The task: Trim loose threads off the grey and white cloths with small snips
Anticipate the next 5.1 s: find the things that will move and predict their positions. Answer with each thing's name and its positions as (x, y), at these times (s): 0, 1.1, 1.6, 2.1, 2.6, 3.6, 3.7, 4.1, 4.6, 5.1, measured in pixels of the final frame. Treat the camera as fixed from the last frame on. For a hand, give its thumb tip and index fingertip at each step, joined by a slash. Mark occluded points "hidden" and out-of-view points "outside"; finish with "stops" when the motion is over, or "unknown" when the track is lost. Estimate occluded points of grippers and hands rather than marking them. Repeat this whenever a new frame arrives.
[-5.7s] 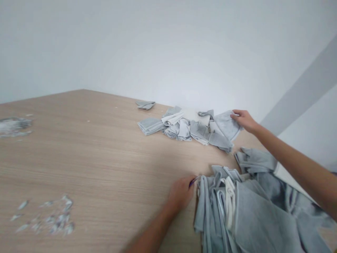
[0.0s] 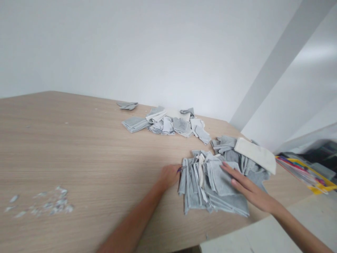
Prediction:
small purple snips: (180, 169) (180, 169) (181, 169) (181, 169) (181, 169) (50, 246) outside outside outside (161, 160)
left hand: (180, 171)/(182, 169) (181, 171)/(182, 167) (182, 170)/(183, 168) (181, 171)/(183, 168) (181, 171)/(183, 168) (69, 229)/(88, 206) outside/(66, 234) outside (83, 248)/(95, 225) (166, 162)/(168, 160)
right hand: (232, 185)/(224, 167) (227, 184)/(223, 170) (210, 243)/(209, 229) (214, 246)/(209, 243) (168, 248)/(163, 252) unknown

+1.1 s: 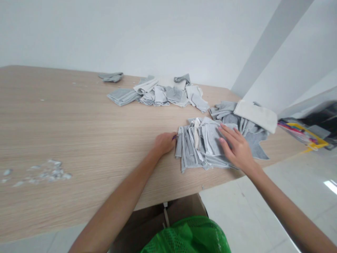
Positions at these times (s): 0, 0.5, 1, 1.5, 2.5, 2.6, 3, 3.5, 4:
small purple snips: (174, 137) (176, 137) (176, 137) (176, 137) (26, 207) (14, 236) outside (49, 224) (152, 129)
left hand: (176, 138)/(177, 135) (176, 138)/(178, 136) (176, 138)/(178, 136) (175, 138)/(178, 136) (41, 192)/(64, 171) (25, 221)/(49, 196) outside/(22, 233) (70, 205)/(85, 187) (157, 130)/(160, 129)
right hand: (222, 143)/(217, 131) (203, 192)/(202, 183) (207, 194)/(202, 192) (164, 198)/(160, 201) unknown

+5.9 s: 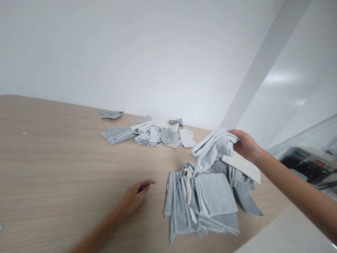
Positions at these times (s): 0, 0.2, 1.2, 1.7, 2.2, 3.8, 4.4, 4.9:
small purple snips: (143, 187) (143, 187) (178, 228) (190, 224) (177, 236) outside outside outside
pale grey folded cloth bundle: hidden (217, 151) (203, 190) (199, 201) (187, 210) (187, 218) (175, 230) (177, 230)
left hand: (151, 184)/(155, 182) (151, 185)/(155, 183) (201, 215)/(199, 208) (201, 216)/(200, 213) (187, 227)/(188, 230) outside (172, 245)/(166, 239) (173, 249)/(172, 250)

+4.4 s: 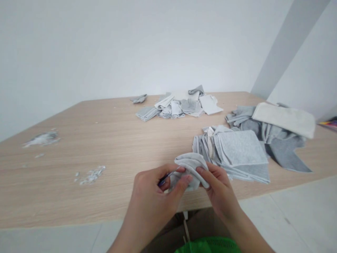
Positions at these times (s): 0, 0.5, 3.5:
small purple snips: (164, 181) (173, 181) hidden
pale grey folded cloth bundle: (190, 169) (191, 169) (231, 142)
left hand: (185, 176)/(182, 173) (187, 178)/(187, 179) unknown
right hand: (196, 169)/(190, 166) (195, 172)/(186, 168) (234, 139)/(228, 133)

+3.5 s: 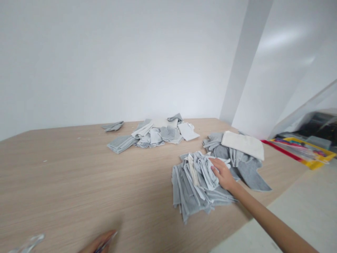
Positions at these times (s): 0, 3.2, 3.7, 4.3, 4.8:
small purple snips: hidden hidden hidden (130, 212) (124, 208)
white ribbed cloth: (188, 131) (199, 110) (206, 122) (179, 139) (122, 190)
right hand: (212, 168)/(206, 162) (217, 101)/(219, 105) (225, 112)/(225, 116) (202, 130)/(197, 129) (157, 167)/(149, 166)

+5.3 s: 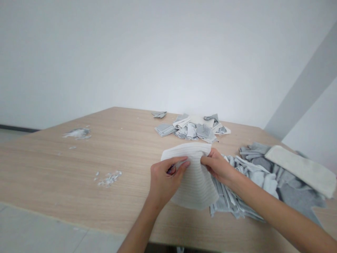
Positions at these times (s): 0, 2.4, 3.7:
small purple snips: (172, 169) (194, 145) hidden
white ribbed cloth: (191, 174) (238, 141) (248, 174)
left hand: (186, 163)/(186, 160) (209, 142)/(198, 150) unknown
right hand: (196, 163)/(189, 154) (285, 144)/(273, 141) (229, 140)/(230, 141)

